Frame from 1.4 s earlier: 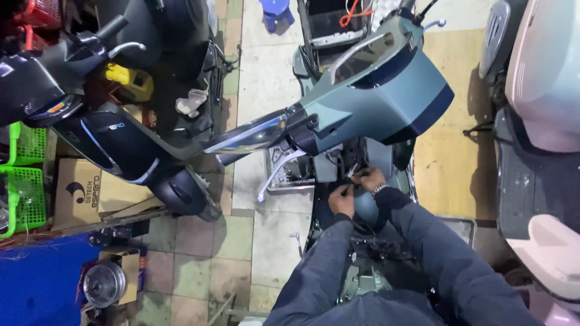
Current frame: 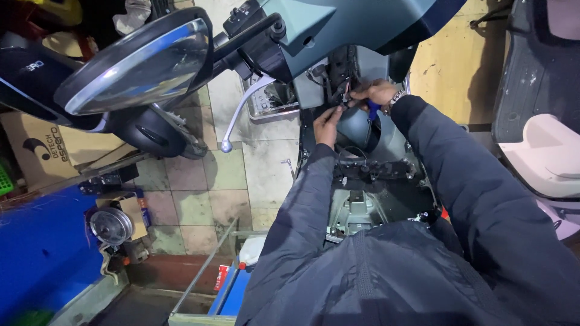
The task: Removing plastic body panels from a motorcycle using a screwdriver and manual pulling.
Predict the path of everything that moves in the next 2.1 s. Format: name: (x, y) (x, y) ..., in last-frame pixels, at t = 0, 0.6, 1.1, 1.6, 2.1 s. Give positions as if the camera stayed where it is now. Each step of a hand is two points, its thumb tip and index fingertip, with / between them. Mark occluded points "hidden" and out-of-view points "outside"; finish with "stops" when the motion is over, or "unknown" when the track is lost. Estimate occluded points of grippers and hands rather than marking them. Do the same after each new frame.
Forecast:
blue-handled screwdriver: (372, 110) (367, 116) (362, 119) (358, 123) (359, 123)
black wiring cable with connector: (343, 100) (341, 102) (338, 103) (333, 109) (337, 106)
right hand: (347, 94)/(354, 96) (340, 94)/(347, 95) (337, 97)/(347, 101) stops

